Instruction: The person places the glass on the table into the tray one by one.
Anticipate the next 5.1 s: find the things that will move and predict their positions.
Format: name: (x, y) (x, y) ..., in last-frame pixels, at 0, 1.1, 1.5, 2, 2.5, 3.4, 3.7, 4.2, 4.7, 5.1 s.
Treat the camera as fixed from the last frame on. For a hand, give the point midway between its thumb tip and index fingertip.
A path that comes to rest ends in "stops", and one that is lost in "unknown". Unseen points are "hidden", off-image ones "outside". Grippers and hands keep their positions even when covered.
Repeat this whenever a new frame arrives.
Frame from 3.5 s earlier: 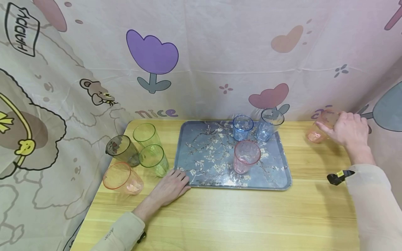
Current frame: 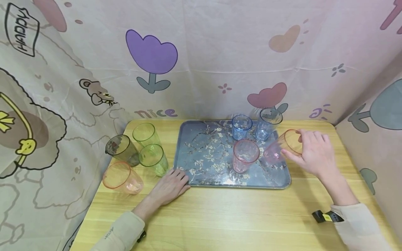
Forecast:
pink transparent glass: (283, 147) (272, 153) stops
right hand: (288, 141) (274, 148) (272, 150) (270, 150) (273, 151) (295, 162) (295, 166) (291, 170) (287, 174) (286, 173)

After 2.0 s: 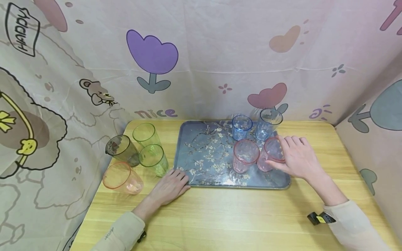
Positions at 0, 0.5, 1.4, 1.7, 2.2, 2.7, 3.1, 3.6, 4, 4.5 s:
left hand: (183, 187) (183, 186) (183, 187) (183, 187) (183, 187) (183, 187) (183, 187) (184, 188) (185, 186) (173, 169)
right hand: (270, 150) (273, 152) (295, 162) (295, 166) (291, 170) (287, 174) stops

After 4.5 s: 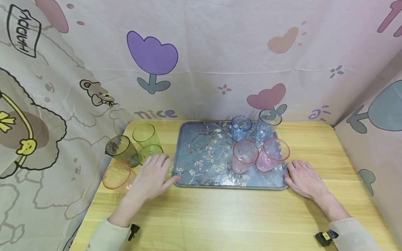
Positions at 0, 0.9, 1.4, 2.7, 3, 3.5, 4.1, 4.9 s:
green transparent glass: (153, 155) (153, 155) (153, 155) (156, 161) (158, 158) (166, 155) (185, 152) (203, 143)
left hand: (173, 169) (150, 155) (147, 155) (148, 157) (148, 155) (155, 151) (175, 147) (198, 137)

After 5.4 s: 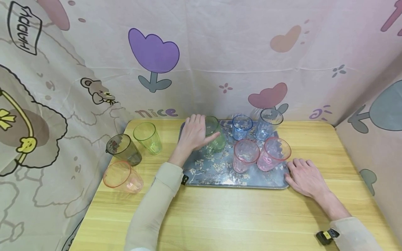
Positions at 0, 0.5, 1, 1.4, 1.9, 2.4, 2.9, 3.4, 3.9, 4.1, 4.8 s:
green transparent glass: (213, 134) (216, 127) (216, 125) stops
left hand: (208, 127) (212, 121) (213, 119) (215, 118) (216, 115) (206, 112) (195, 112) (167, 105) (143, 109) (142, 114) (143, 123)

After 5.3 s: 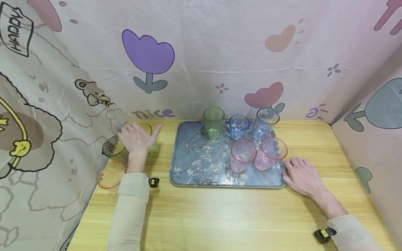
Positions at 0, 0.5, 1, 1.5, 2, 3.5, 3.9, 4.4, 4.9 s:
light green transparent glass: (147, 140) (147, 140) (151, 137) (157, 135) (167, 133) (187, 127) (188, 126) stops
left hand: (140, 126) (139, 126) (146, 126) (153, 126) (160, 125) (182, 116) (186, 115) (189, 114) (190, 115)

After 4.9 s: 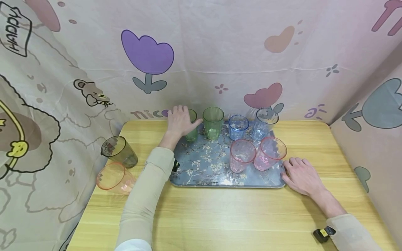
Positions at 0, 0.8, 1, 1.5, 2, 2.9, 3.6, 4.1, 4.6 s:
left hand: (189, 115) (186, 115) (183, 117) (166, 125) (130, 136) (102, 160) (113, 176) stops

